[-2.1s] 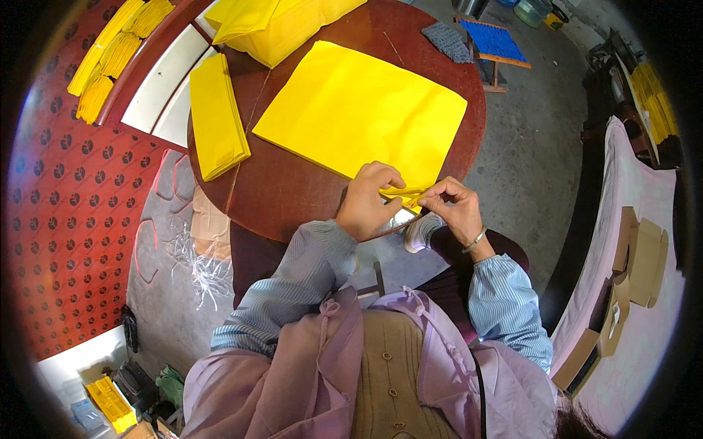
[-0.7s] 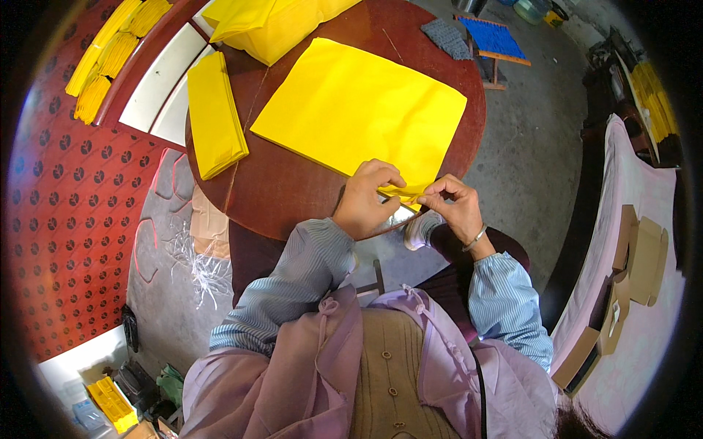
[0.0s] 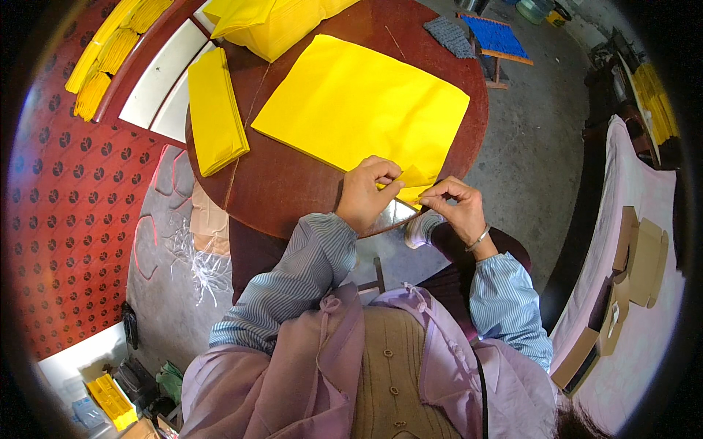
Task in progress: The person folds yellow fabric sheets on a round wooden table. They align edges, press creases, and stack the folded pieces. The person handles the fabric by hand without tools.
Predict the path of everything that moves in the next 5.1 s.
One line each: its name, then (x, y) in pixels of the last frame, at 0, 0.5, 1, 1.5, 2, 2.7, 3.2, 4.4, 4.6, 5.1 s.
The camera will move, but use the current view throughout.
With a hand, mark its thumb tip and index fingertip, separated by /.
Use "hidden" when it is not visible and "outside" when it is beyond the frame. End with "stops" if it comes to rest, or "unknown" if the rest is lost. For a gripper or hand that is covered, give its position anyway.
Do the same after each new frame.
right hand: (424, 201)/(425, 195) (438, 185)/(437, 186) (447, 60)/(456, 45) (431, 207)/(430, 195) (423, 200)/(424, 192) (424, 201)/(425, 196) (423, 204)/(422, 192) (422, 200)/(424, 194) stops

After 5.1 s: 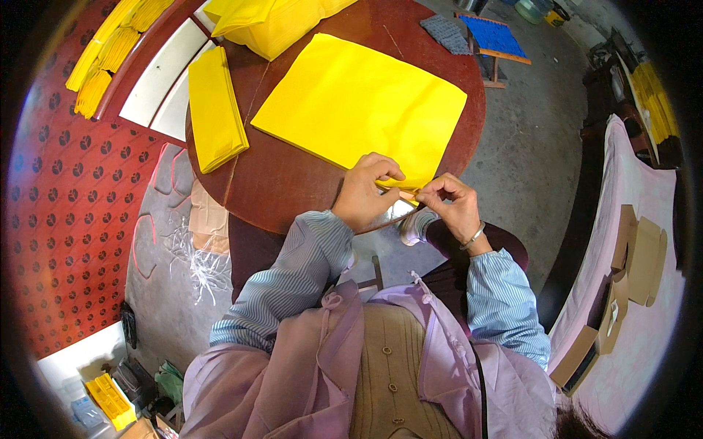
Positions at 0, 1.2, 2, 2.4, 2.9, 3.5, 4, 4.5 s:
right hand: (419, 197)/(423, 194) (424, 199)/(419, 188) (422, 194)/(422, 190) (422, 194)/(422, 190) (421, 190)/(422, 187) (421, 187)/(422, 184) (449, 64)/(451, 52) (457, 116)/(459, 115)

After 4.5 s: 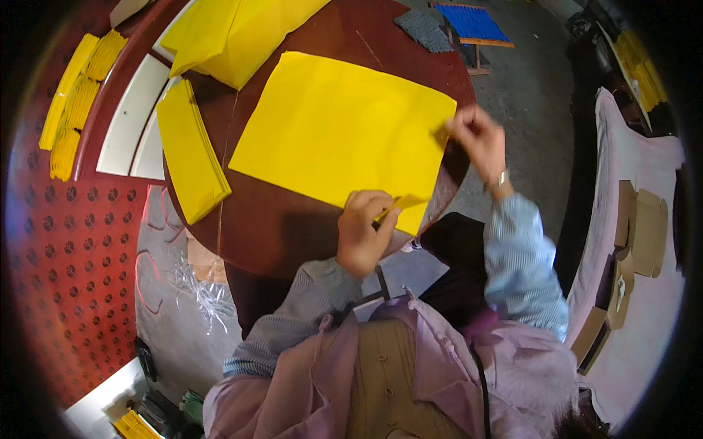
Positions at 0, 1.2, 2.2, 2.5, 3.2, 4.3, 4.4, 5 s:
right hand: (447, 125)/(449, 123) (419, 215)/(421, 205) (417, 216)/(420, 206) (420, 220)/(420, 211) (415, 221)/(415, 214) (417, 217)/(419, 212) stops

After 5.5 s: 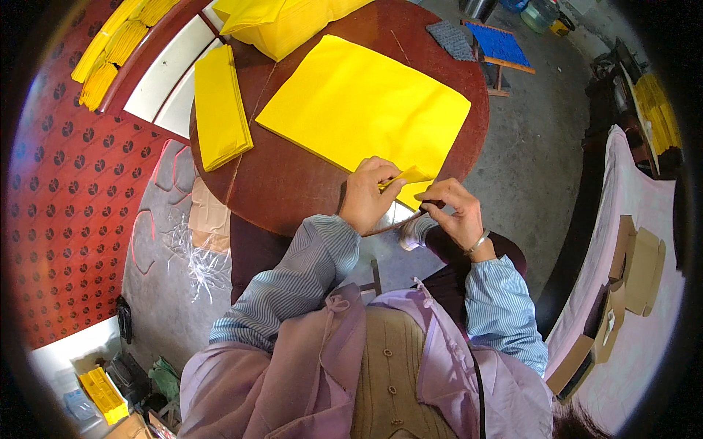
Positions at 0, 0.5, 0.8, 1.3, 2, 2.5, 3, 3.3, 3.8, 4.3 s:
stack of large yellow fabric sheets: (367, 111) (366, 111) (366, 111) (367, 111) (366, 111) (368, 111) (366, 107) (368, 110) (381, 138) (379, 140)
left hand: (400, 184)/(396, 177) (397, 183)/(397, 176) (396, 185)/(398, 177) (397, 186)/(397, 177) (397, 185)/(398, 177) (394, 191)/(400, 182) (374, 152)/(384, 147) (386, 156)/(391, 155) (327, 149)/(333, 147) (286, 106)/(303, 115)
right hand: (426, 205)/(425, 197) (422, 203)/(423, 196) (421, 201)/(424, 197) (425, 201)/(425, 194) (420, 201)/(423, 196) (421, 198)/(426, 171) (416, 197)/(412, 180) (425, 198)/(417, 185) (457, 210)/(452, 203) (465, 171)/(462, 169)

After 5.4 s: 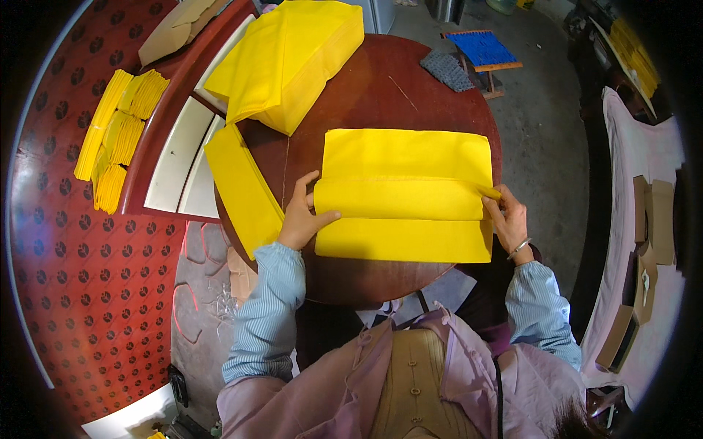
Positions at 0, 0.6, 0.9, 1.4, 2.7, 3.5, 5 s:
stack of large yellow fabric sheets: (404, 198) (407, 194) (405, 193) (407, 194) (409, 187) (405, 183) (407, 198)
left hand: (338, 213)/(319, 175) (333, 200)/(308, 176) (334, 199)/(306, 174) (339, 198)/(308, 171) (389, 201)/(379, 171) (348, 204)/(325, 181) (397, 176)/(412, 152)
right hand: (486, 199)/(487, 195) (486, 197)/(494, 183) (483, 193)/(491, 181) (481, 193)/(490, 179) (395, 195)/(396, 166) (441, 202)/(451, 172) (479, 205)/(478, 189)

